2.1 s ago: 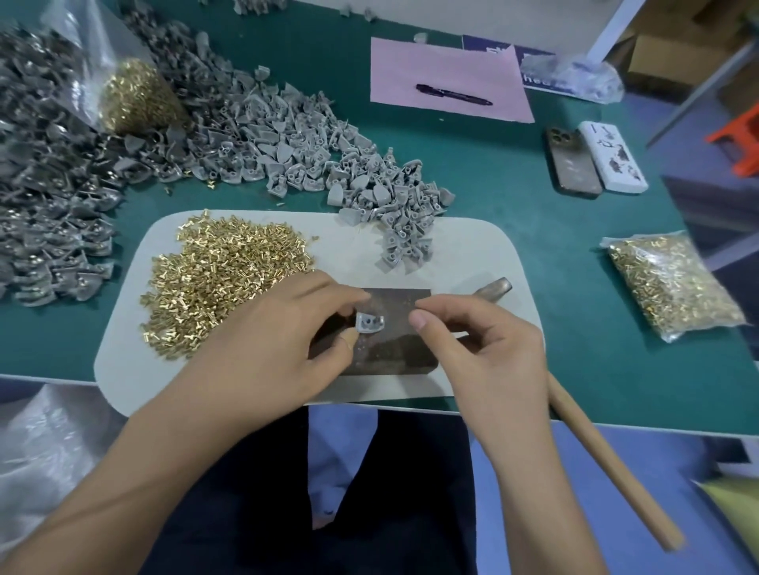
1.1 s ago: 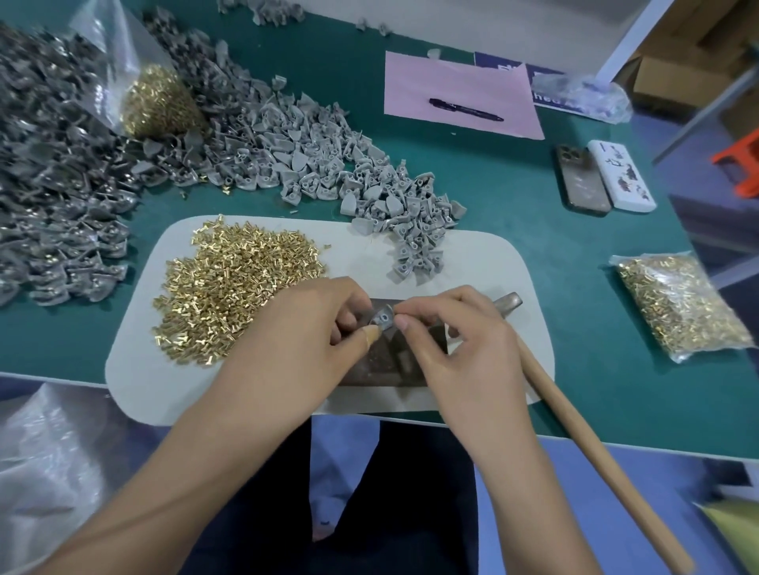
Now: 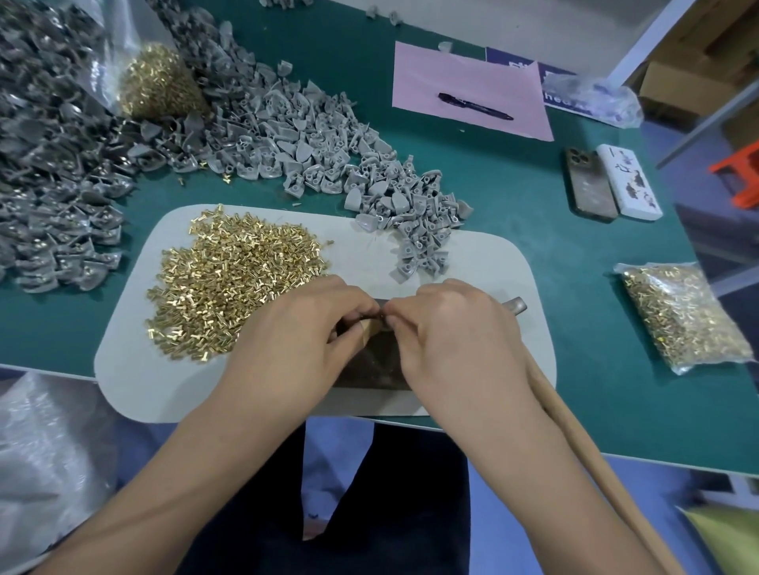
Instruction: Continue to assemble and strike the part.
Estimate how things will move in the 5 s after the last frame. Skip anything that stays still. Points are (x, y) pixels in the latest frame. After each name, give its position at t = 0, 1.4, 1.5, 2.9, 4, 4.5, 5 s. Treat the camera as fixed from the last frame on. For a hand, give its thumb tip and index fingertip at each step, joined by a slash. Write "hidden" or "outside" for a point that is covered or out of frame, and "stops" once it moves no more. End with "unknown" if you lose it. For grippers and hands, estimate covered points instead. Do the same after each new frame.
wooden-handled hammer: (568, 424) (532, 395) (534, 396) (533, 409) (543, 403) (533, 424) (519, 425)
left hand: (369, 327)/(377, 319) (379, 325)/(385, 314) (377, 323)/(385, 314) (384, 318)/(386, 311) (382, 315)/(385, 310) (384, 321)/(386, 309) (382, 321)/(385, 311)
right hand: (391, 310)/(385, 317) (466, 312)/(448, 306) (468, 316)/(449, 311) (456, 322)/(440, 305) (489, 311)/(466, 301) (459, 338)/(448, 306) (458, 343)/(444, 312)

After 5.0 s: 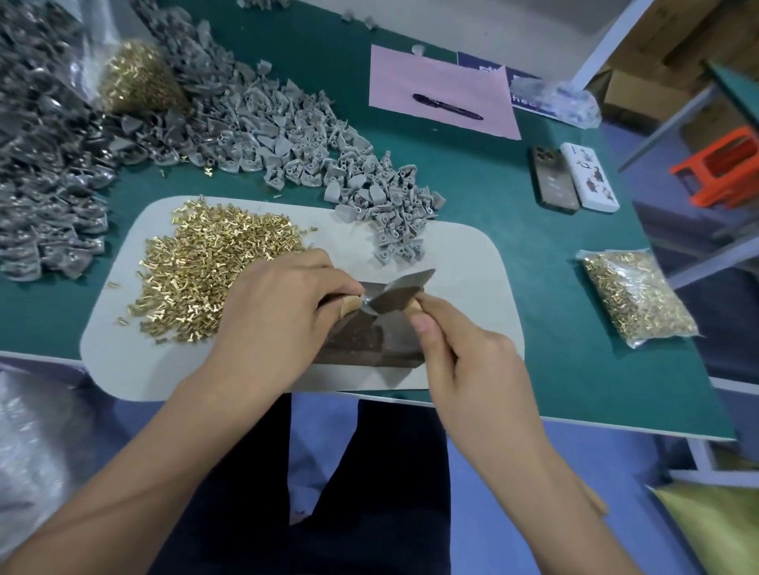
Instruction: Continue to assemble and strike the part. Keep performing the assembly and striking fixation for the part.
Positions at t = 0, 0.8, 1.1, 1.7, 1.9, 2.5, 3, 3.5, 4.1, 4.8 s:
wooden-handled hammer: (484, 382) (470, 342) (470, 342) (470, 342) (470, 342) (470, 342) (470, 342) (470, 342) (470, 342) (496, 366)
small gray plastic part: (368, 305) (229, 311) (42, 299) (50, 286) stops
small gray plastic part: hidden hidden hidden hidden hidden (403, 247) (377, 271) (344, 311) (333, 306) (353, 310)
left hand: (361, 300)/(364, 291) (205, 319)/(206, 315) (26, 312)/(21, 322) (115, 270)/(108, 264) (265, 258)/(268, 256) (396, 251)/(395, 242) (376, 266)/(384, 261) (331, 325)/(335, 305) (329, 317)/(317, 324) (341, 311)/(343, 309)
right hand: (429, 312)/(418, 287) (238, 233)/(226, 222) (71, 273)/(84, 277) (206, 231)/(194, 229) (356, 247)/(340, 234) (454, 285)/(443, 280) (427, 284)/(425, 285) (373, 312)/(367, 308) (344, 304)/(342, 313) (472, 296)/(471, 279)

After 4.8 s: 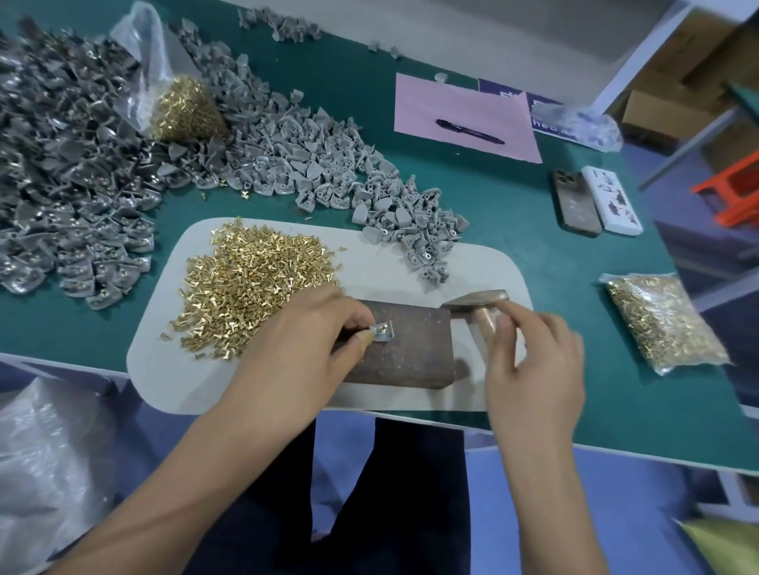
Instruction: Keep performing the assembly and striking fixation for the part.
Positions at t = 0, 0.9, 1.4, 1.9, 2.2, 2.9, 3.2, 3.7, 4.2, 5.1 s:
wooden-handled hammer: (522, 391) (494, 399) (517, 394) (488, 407) (493, 405) (537, 410) (523, 362) stops
small gray plastic part: (382, 332) (385, 334) (385, 334) (380, 331) (382, 333) (393, 332) (389, 331) (273, 313) (129, 307) hidden
left hand: (370, 333)/(372, 330) (375, 333)/(377, 327) (377, 333)/(378, 327) (382, 326)/(382, 322) (382, 327)/(383, 323) (384, 327)/(383, 317) (374, 331)/(376, 324) (259, 321)/(268, 309) (130, 321)/(123, 313) (144, 262)/(148, 252)
right hand: (498, 320)/(496, 304) (471, 364)/(446, 352) (473, 332)/(453, 320) (433, 349)/(429, 335) (434, 343)/(431, 334) (508, 362)/(501, 325) (440, 339)/(435, 322) (287, 313)/(281, 308) (134, 295)/(136, 298) (184, 224)/(187, 231)

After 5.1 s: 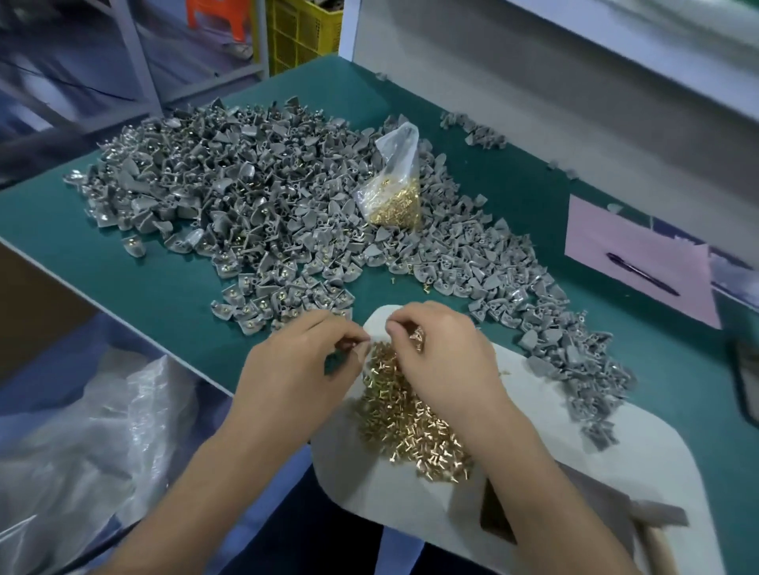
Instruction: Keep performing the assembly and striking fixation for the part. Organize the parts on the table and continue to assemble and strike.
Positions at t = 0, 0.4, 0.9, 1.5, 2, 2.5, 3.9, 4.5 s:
heap of gray plastic parts: (489, 263) (489, 263) (489, 263) (489, 263) (479, 272) (448, 271) (510, 306) (506, 309)
left hand: (362, 350)/(368, 343) (438, 316)/(441, 305) (399, 280)/(402, 254) (422, 261)/(424, 252) (484, 211)/(468, 185) (435, 143)/(403, 121) (514, 229)/(498, 229) (465, 155)/(441, 137)
right hand: (394, 319)/(390, 323) (505, 329)/(499, 321) (498, 334)/(488, 328) (517, 294)/(513, 273) (502, 236)/(505, 219) (458, 195)/(461, 174) (508, 260)/(504, 252) (540, 220)/(532, 210)

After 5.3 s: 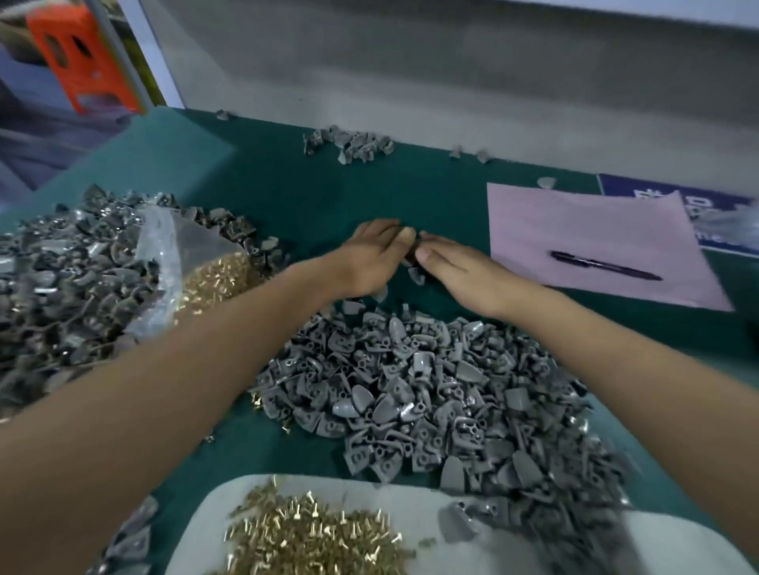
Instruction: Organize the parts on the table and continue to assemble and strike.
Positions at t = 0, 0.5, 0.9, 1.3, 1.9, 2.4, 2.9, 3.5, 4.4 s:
small gray plastic part: hidden hidden hidden hidden hidden hidden (476, 573) outside outside
heap of gray plastic parts: (433, 391) (485, 402) (512, 426) (553, 486) (488, 454) stops
left hand: (404, 235)/(401, 229) (520, 336)/(512, 319) (567, 398)/(551, 381) (595, 507)/(596, 461) outside outside outside outside outside
right hand: (417, 252)/(402, 250) (537, 337)/(513, 340) (576, 408)/(551, 389) (621, 511)/(592, 475) outside outside (472, 565)/outside outside outside

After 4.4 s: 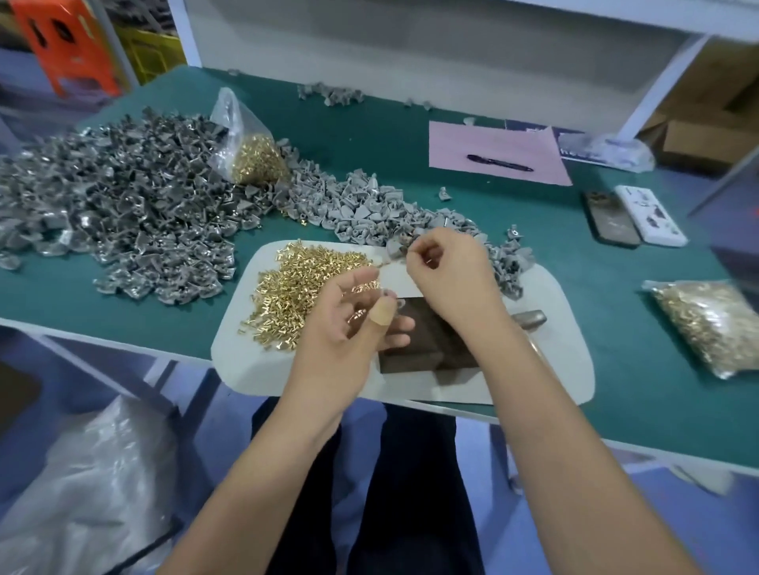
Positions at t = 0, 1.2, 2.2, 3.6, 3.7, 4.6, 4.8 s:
wooden-handled hammer: (537, 346) (537, 346) hidden (578, 408) (578, 412) (566, 358) (551, 364)
small gray plastic part: (390, 300) (447, 321) (440, 320) (448, 322) stops
left hand: (387, 297)/(379, 276) (438, 320)/(454, 309) (434, 322)/(444, 313) stops
right hand: (416, 256)/(410, 258) (458, 310)/(453, 311) (448, 320)/(449, 318) (512, 342)/(532, 333) (531, 359)/(547, 355) (507, 294)/(499, 311) (500, 304)/(494, 322)

